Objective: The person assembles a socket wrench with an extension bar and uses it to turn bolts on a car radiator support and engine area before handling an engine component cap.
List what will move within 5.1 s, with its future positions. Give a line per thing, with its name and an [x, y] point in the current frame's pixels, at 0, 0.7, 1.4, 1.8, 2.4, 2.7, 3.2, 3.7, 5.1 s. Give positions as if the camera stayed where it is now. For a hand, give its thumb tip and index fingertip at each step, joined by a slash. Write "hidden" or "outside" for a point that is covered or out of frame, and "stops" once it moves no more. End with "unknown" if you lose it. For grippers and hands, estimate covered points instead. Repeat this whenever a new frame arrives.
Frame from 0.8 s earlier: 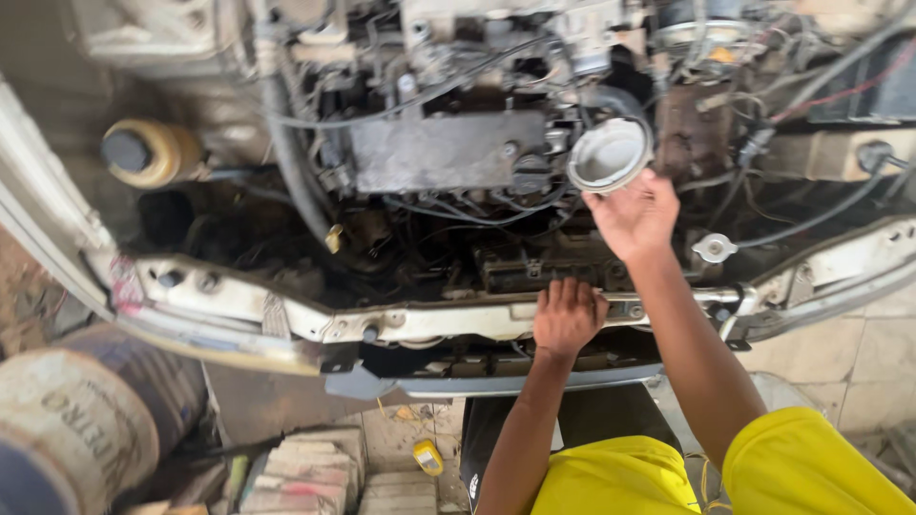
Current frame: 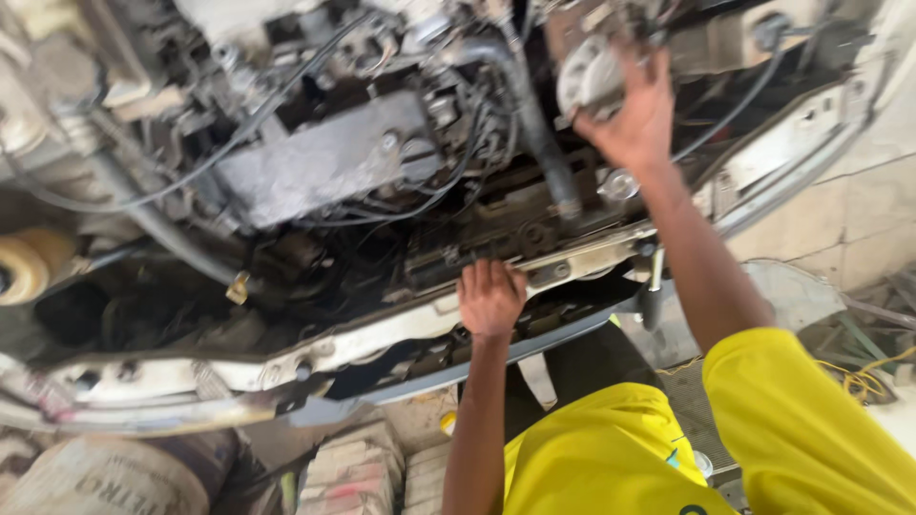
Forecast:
round gray ribbed plastic cap: [591, 79] [462, 222] [385, 296] [331, 373] [209, 417] [204, 410] stops
left hand: [508, 264]/[501, 269] [514, 263]/[499, 262] [542, 254]/[512, 224] [537, 238]/[522, 242] [534, 261]/[520, 259] [528, 265]/[514, 271] [523, 259]/[512, 268] [511, 263]/[503, 273] [508, 274]/[494, 260]
right hand: [579, 111]/[612, 45] [478, 254]/[464, 192] [410, 321]/[375, 268] [371, 387]/[308, 359] [254, 423]/[183, 415] [243, 422]/[179, 407] [327, 402]/[292, 379] [415, 352]/[396, 327] [635, 264]/[650, 228]

